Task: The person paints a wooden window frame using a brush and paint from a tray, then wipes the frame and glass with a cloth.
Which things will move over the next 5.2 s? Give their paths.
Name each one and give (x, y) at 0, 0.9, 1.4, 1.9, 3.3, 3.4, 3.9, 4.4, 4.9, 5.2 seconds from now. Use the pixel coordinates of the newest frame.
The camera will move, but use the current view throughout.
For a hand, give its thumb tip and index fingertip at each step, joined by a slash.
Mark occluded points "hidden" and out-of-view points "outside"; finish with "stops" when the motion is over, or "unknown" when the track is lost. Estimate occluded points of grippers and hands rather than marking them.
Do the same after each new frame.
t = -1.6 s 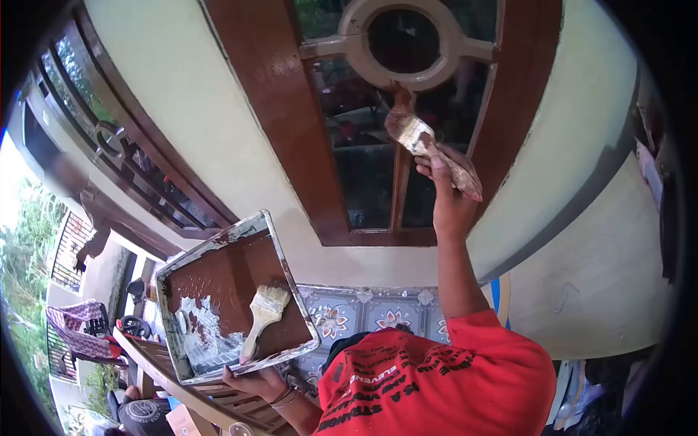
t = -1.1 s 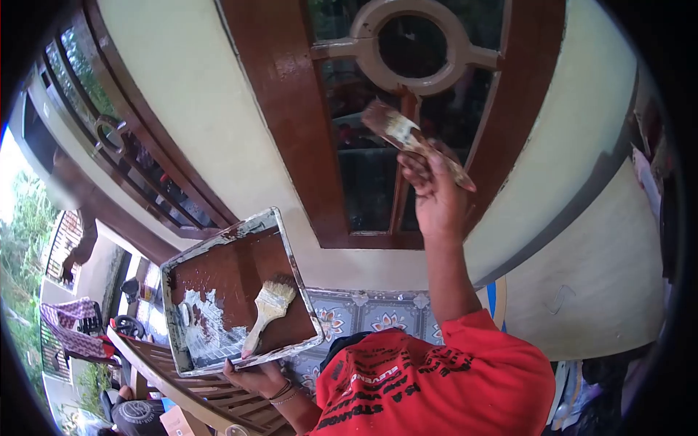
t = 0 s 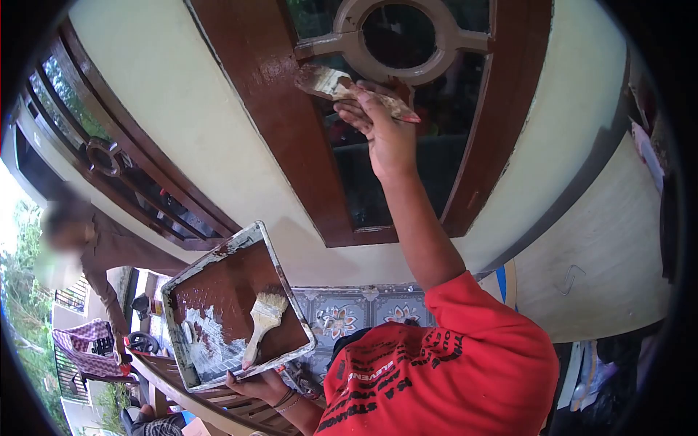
narrow paintbrush with brown-stained bristles: (353, 93) (388, 107) (407, 124) (384, 116) (472, 100) (478, 99) (449, 85) (432, 91) (416, 98) (414, 120)
right hand: (366, 93)/(362, 85) (384, 106)/(387, 97) (403, 129)/(410, 119) (380, 113)/(376, 102) (451, 81)/(446, 70) (471, 92)/(466, 79) (447, 85)/(444, 72) (406, 46)/(404, 33) (413, 98)/(416, 91) (415, 120)/(417, 115)

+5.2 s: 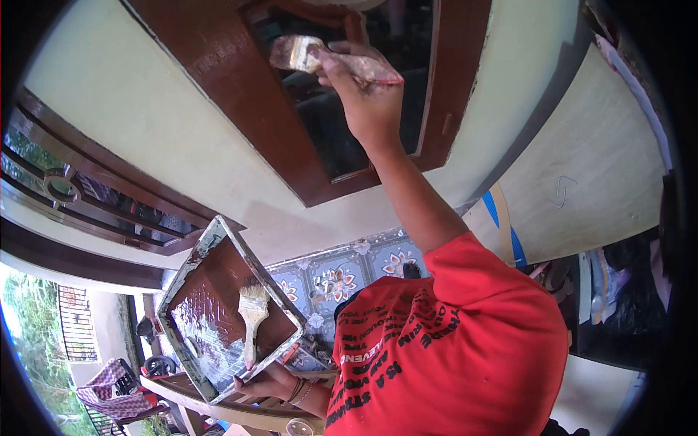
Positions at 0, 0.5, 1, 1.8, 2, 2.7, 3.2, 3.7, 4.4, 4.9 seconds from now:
narrow paintbrush with brown-stained bristles: (332, 61) (410, 56) (371, 54) (295, 67) (292, 59) (259, 252) (171, 311) (150, 309) (326, 175) (407, 8)
paint tray with brown paint: (226, 311) (225, 309) (227, 310) (230, 310) (230, 311) (227, 315) (222, 329) (216, 332) (234, 321) (234, 318)
wide paintbrush with pale bristles: (252, 316) (251, 318) (253, 319) (255, 319) (256, 320) (259, 324) (258, 333) (254, 339) (265, 330) (265, 326)
left hand: (233, 376)/(241, 372) (233, 378)/(229, 363) (234, 381)/(236, 371) (233, 379)/(242, 373) (234, 379)/(241, 370) (233, 382)/(240, 371) (243, 380)/(247, 368) (244, 379)/(246, 372) stops
right hand: (332, 61)/(334, 54) (420, 57)/(418, 53) (375, 41)/(372, 43) (286, 56)/(285, 42) (298, 66)/(297, 57) (258, 259)/(257, 248) (175, 310)/(169, 312) (151, 301)/(152, 311) (350, 178)/(347, 169) outside

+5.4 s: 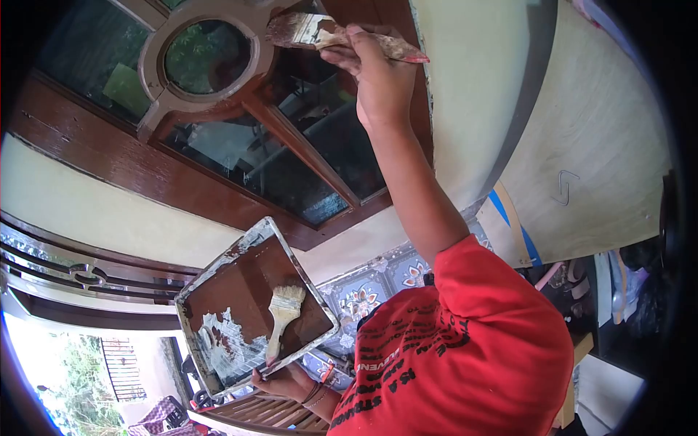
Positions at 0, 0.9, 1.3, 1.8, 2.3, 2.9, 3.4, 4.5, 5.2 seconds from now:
narrow paintbrush with brown-stained bristles: (342, 37) (303, 55) (331, 26) (338, 83) (331, 73) (354, 31) (392, 25) (352, 9) (352, 34)
right hand: (354, 30)/(354, 29) (300, 59)/(298, 50) (339, 7)/(336, 12) (336, 82)/(340, 83) (330, 63)/(331, 66) (357, 24)/(358, 22) (368, 4)/(376, 5) (355, 3)/(357, 4) (348, 36)/(353, 30)

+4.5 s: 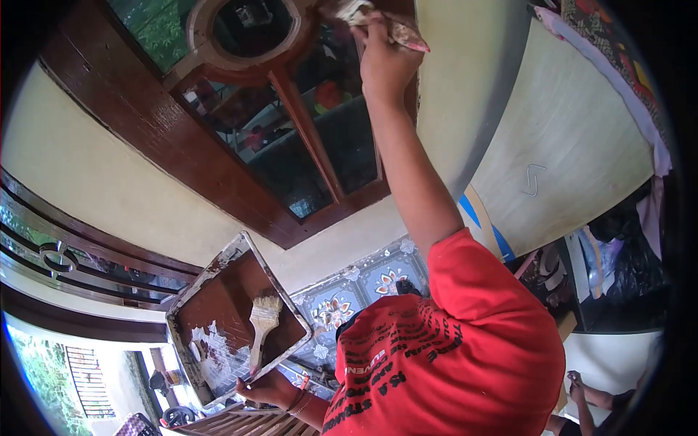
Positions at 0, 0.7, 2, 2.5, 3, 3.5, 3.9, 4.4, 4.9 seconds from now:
narrow paintbrush with brown-stained bristles: (373, 21) (364, 43) (382, 34) (388, 162) (391, 139) (397, 166) (395, 168) (349, 198) (217, 283)
right hand: (377, 16)/(377, 17) (360, 45)/(367, 40) (375, 42)/(382, 41) (386, 166)/(386, 159) (389, 143)/(389, 139) (396, 162)/(400, 165) (392, 169)/(394, 165) (346, 194)/(348, 194) (211, 284)/(217, 283)

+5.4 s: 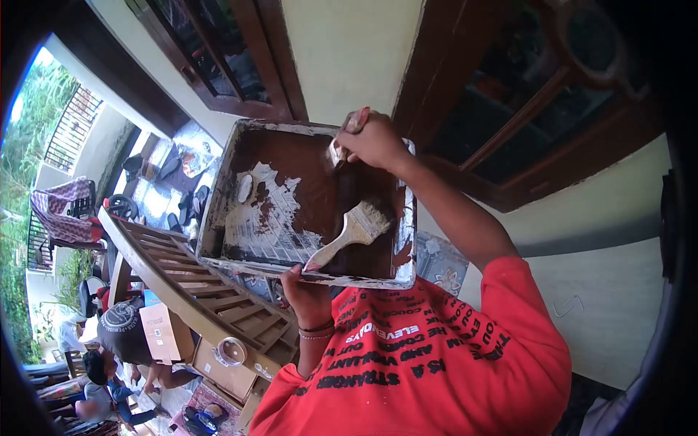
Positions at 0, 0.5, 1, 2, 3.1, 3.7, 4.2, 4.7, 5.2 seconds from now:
narrow paintbrush with brown-stained bristles: (345, 140) (381, 144) (490, 222) (544, 179) (502, 197) (491, 207) (593, 177) (489, 199) (522, 178)
paint tray with brown paint: (312, 205) (317, 203) (331, 204) (331, 202) (370, 213) (366, 213) (333, 200) (329, 204) (325, 203)
wide paintbrush with pale bristles: (352, 232) (351, 234) (350, 230) (346, 230) (378, 238) (375, 237) (348, 230) (349, 229) (344, 226)
left hand: (287, 273)/(300, 266) (291, 268)/(297, 270) (289, 257)/(298, 260) (283, 264)/(290, 251) (323, 274)/(333, 271) (319, 272)/(328, 270) (281, 261)/(285, 261) (280, 255)/(287, 259) (275, 257)/(283, 255)
right hand: (337, 136)/(343, 140) (379, 136)/(375, 139) (493, 222)/(493, 219) (550, 176)/(546, 171) (506, 200)/(503, 196) (493, 209)/(492, 208) (584, 179)/(599, 170) (483, 210)/(482, 200) (517, 192)/(519, 180)

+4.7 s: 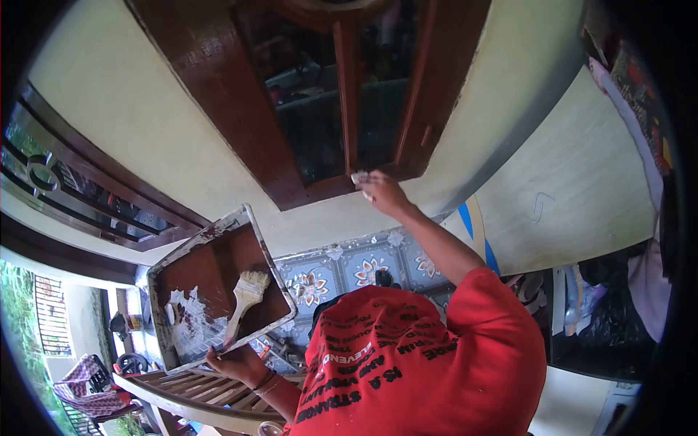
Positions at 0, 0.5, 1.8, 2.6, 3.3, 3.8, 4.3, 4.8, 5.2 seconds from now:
narrow paintbrush with brown-stained bristles: (363, 183) (362, 146) (155, 256) (390, 214) (373, 181) (401, 164) (397, 185) (385, 165) (422, 149)
paint tray with brown paint: (218, 292) (218, 292) (228, 297) (243, 286) (249, 288) (251, 288) (250, 288) (242, 285) (240, 283)
wide paintbrush with pale bristles: (245, 300) (243, 299) (269, 308) (273, 302) (277, 301) (277, 303) (275, 301) (268, 296) (267, 291)
left hand: (207, 347)/(214, 346) (207, 350)/(214, 344) (242, 347)/(247, 344) (227, 347)/(234, 348) (228, 345)/(236, 345) (228, 347)/(234, 345) (228, 345)/(236, 342) (223, 342)/(228, 335) (226, 333)/(230, 330)
right hand: (366, 195)/(357, 189) (369, 161)/(358, 151) (156, 248)/(154, 257) (401, 212)/(396, 213) (373, 183)/(373, 180) (403, 165)/(402, 163) (397, 198)/(395, 191) (384, 164)/(383, 166) (424, 149)/(424, 148)

